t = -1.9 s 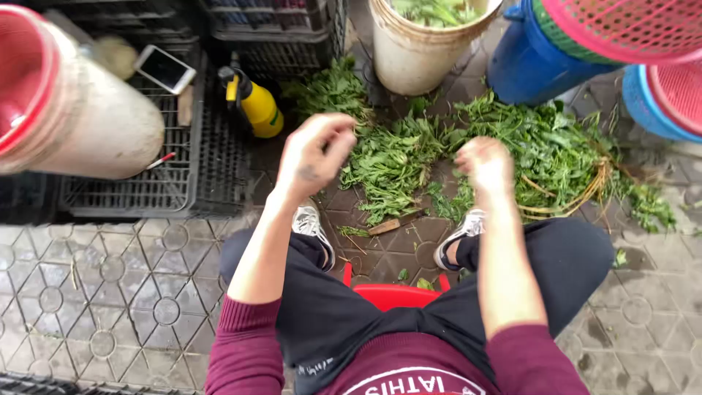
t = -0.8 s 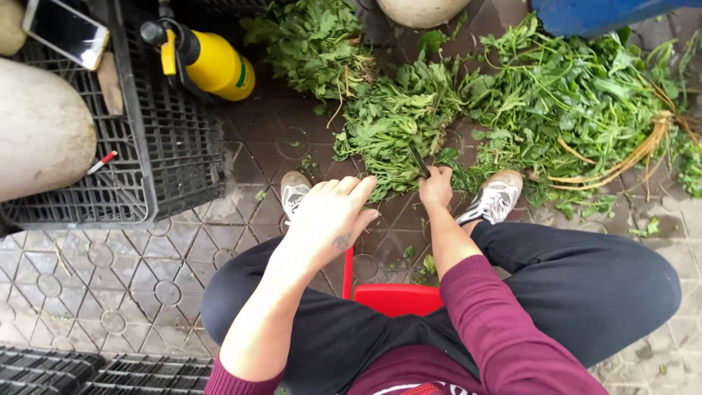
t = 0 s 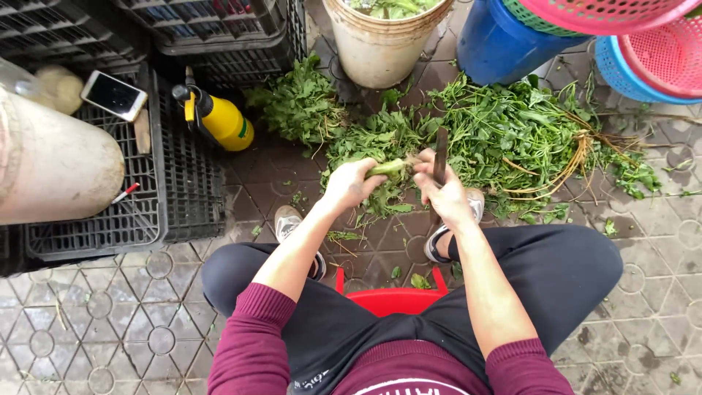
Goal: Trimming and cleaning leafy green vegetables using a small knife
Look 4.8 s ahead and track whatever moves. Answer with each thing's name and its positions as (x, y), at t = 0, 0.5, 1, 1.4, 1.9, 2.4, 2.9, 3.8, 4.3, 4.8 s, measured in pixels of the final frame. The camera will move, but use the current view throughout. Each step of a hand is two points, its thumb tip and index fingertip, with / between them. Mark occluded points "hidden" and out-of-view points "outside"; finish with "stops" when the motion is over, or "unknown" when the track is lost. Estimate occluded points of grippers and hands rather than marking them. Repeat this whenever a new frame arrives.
small knife with wooden handle: (440, 162) (415, 207) (416, 209) (418, 208) (429, 197) (413, 200) (434, 192) (420, 206) (421, 193) (422, 170)
leafy green stalk with thick stem: (382, 172) (369, 174) (385, 177) (386, 177) (376, 182) (371, 187) (366, 134) hidden hidden hidden
leafy green stalk with thin stem: hidden hidden hidden hidden hidden hidden hidden hidden (389, 204) (383, 178)
left hand: (385, 179)/(377, 174) (369, 183)/(364, 173) (388, 183)/(389, 169) (388, 184)/(389, 169) (378, 174)/(382, 177) (371, 160)/(389, 170) (399, 128)/(387, 123) (319, 172)/(312, 145) (335, 177)/(330, 150) (383, 192)/(387, 163)
right hand: (414, 175)/(416, 164) (426, 175)/(396, 175) (413, 179)/(409, 174) (414, 178)/(412, 176) (434, 173)/(417, 163) (415, 173)/(400, 162) (436, 159)/(431, 147) (415, 205)/(413, 204) (399, 210)/(404, 209) (405, 181)/(407, 174)

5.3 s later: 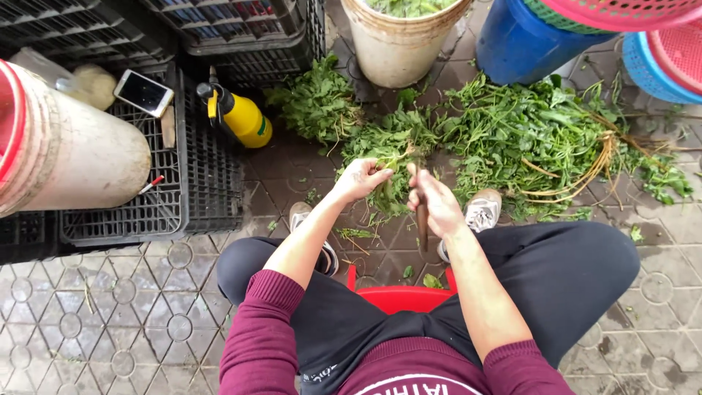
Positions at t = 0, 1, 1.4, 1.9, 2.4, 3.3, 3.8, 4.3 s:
small knife with wooden handle: (421, 200) (443, 190) (463, 194) (423, 171) (455, 64) (426, 163) (417, 194) (432, 194)
leafy green stalk with thin stem: (386, 176) (391, 178) (374, 174) (387, 178) (414, 62) hidden hidden hidden
leafy green sprig: hidden hidden hidden hidden hidden (396, 157) (381, 201) (390, 183)
left hand: (390, 172)/(388, 175) (393, 168)/(400, 166) (380, 164)/(388, 157) (395, 173)/(399, 172) (387, 208)/(384, 213) (356, 192)/(353, 161) (351, 184)/(349, 160) (402, 198)/(394, 170)
right hand: (422, 169)/(407, 168) (460, 159)/(442, 157) (500, 156)/(482, 171) (393, 159)/(397, 156) (443, 4)/(437, 42) (411, 148)/(412, 150) (396, 190)/(399, 190) (415, 168)/(414, 174)

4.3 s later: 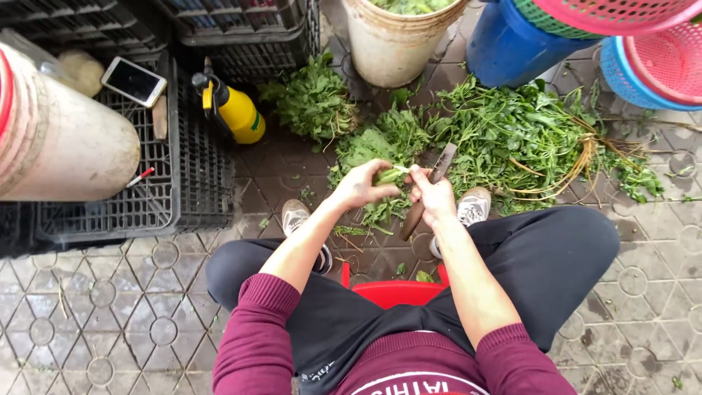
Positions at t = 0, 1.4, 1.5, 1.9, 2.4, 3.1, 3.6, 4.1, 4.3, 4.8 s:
small knife with wooden handle: (429, 190) (421, 206) (422, 214) (406, 210) (407, 209) (410, 205) (442, 200) (431, 196) (426, 195) (412, 190)
leafy green sprig: (388, 179) (413, 15) hidden hidden hidden hidden hidden hidden hidden hidden
small bunch of leafy greens: hidden hidden hidden (386, 214) (374, 193) (386, 178) (374, 160) (296, 113) (297, 119) (368, 190)
left hand: (401, 193)/(392, 167) outside unknown
right hand: (413, 164)/(412, 170) (436, 178)/(428, 188) (429, 185)/(423, 195) (403, 210)/(404, 202) (393, 199)/(396, 193) (406, 170)/(403, 160) (462, 171)/(448, 181) (364, 206)/(369, 206) (359, 203)/(365, 203) (385, 195)/(388, 184)

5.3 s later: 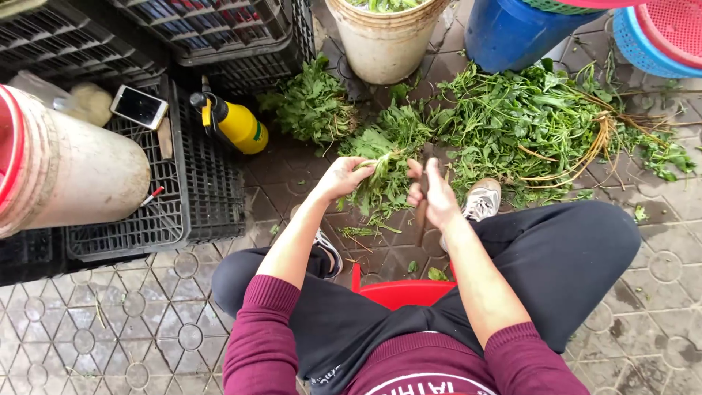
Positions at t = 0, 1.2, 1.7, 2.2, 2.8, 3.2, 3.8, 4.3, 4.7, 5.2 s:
small knife with wooden handle: (423, 195) (429, 204) (419, 203) (423, 218) (394, 189) (414, 182) (405, 181) (413, 184) (409, 188) (406, 189)
small bunch of leafy greens: (375, 178) (387, 96) hidden hidden hidden hidden hidden hidden hidden hidden
leafy green bunch with pale stems: hidden hidden hidden (353, 143) (327, 137) (316, 150) (368, 147) (383, 146) (375, 155) (357, 158)
left hand: (372, 173)/(377, 171) (377, 74)/(378, 79) (372, 70)/(367, 35) (320, 147)/(313, 127) (322, 150)/(320, 130) (378, 181)/(389, 155) (382, 164)/(380, 158) (394, 174)/(391, 166) (380, 176)/(378, 171) (378, 177)/(376, 176)
right hand: (431, 157)/(408, 162) (446, 165)/(440, 173) (425, 167)/(420, 175) (409, 194)/(409, 198) (375, 178)/(384, 176) (397, 166)/(397, 169) (408, 154)/(400, 138) (415, 158)/(413, 142) (405, 165)/(404, 145) (405, 158)/(405, 145)

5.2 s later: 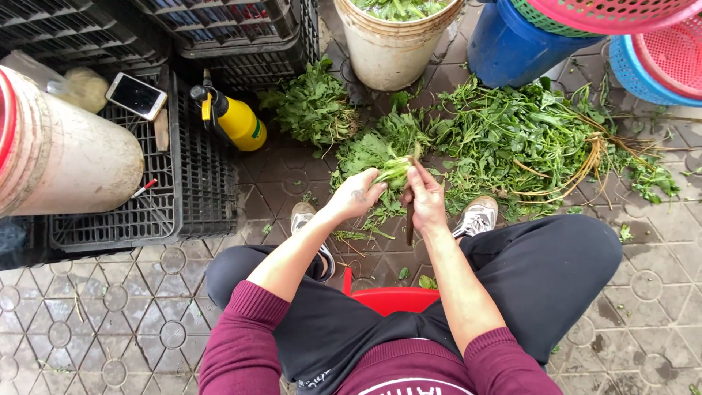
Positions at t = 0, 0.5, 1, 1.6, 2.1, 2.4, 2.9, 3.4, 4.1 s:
small knife with wooden handle: (411, 201) (436, 190) (453, 35) (434, 145) (427, 186) (424, 184) hidden hidden (432, 234)
leafy green bunch with pale stems: (391, 177) (421, 185) (369, 2) hidden hidden hidden hidden hidden hidden
bunch of broad serrated greens: hidden hidden hidden (363, 149) (363, 149) (362, 142) (356, 148) (357, 167) (350, 160)
left hand: (383, 186)/(381, 185) (395, 182)/(398, 187) (376, 183)/(371, 169) (346, 184)/(341, 158) (342, 191)/(338, 164) (346, 191)/(341, 166) (353, 188)/(348, 165) (339, 188)/(333, 168) (348, 189)/(341, 171)
right hand: (412, 170)/(413, 157) (434, 157)/(421, 154) outside (404, 204)/(405, 203) (431, 164)/(434, 162) (407, 163)/(415, 163) (397, 193)/(401, 185) (407, 205)/(409, 206) (403, 235)/(402, 237)

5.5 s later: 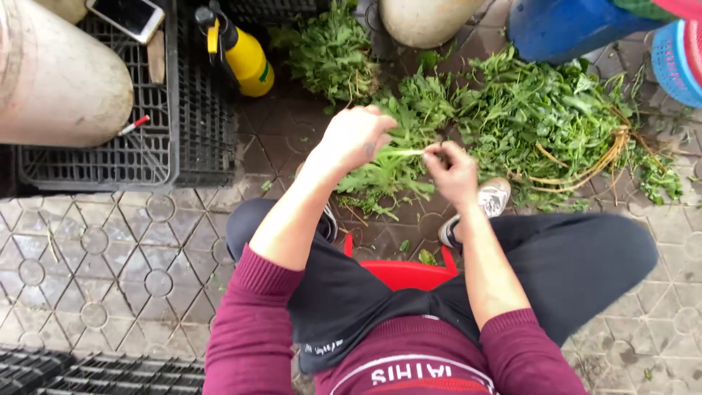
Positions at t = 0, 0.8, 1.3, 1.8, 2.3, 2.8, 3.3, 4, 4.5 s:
small knife with wooden handle: (444, 161) (429, 195) (434, 189) (439, 184) (443, 180) (417, 199) (438, 186) (433, 190) (469, 182)
bunch of broad serrated greens: (382, 167) (395, 178) (376, 111) (343, 79) (383, 176) (377, 173) (391, 157) (402, 164) (398, 169)
left hand: (389, 144)/(388, 135) (415, 160)/(407, 160) (397, 108)/(399, 103) (376, 90)/(373, 93) (388, 174)/(391, 160) (369, 168)/(372, 166) (387, 152)/(387, 146) (397, 159)/(401, 153) (399, 156)/(403, 150)
right hand: (424, 160)/(425, 154) (441, 145)/(429, 145) (405, 184)/(408, 183) (396, 189)/(400, 189) (417, 177)/(422, 168) (396, 167)/(406, 168) (449, 151)/(429, 144) (434, 157)/(433, 153) (503, 155)/(484, 159)

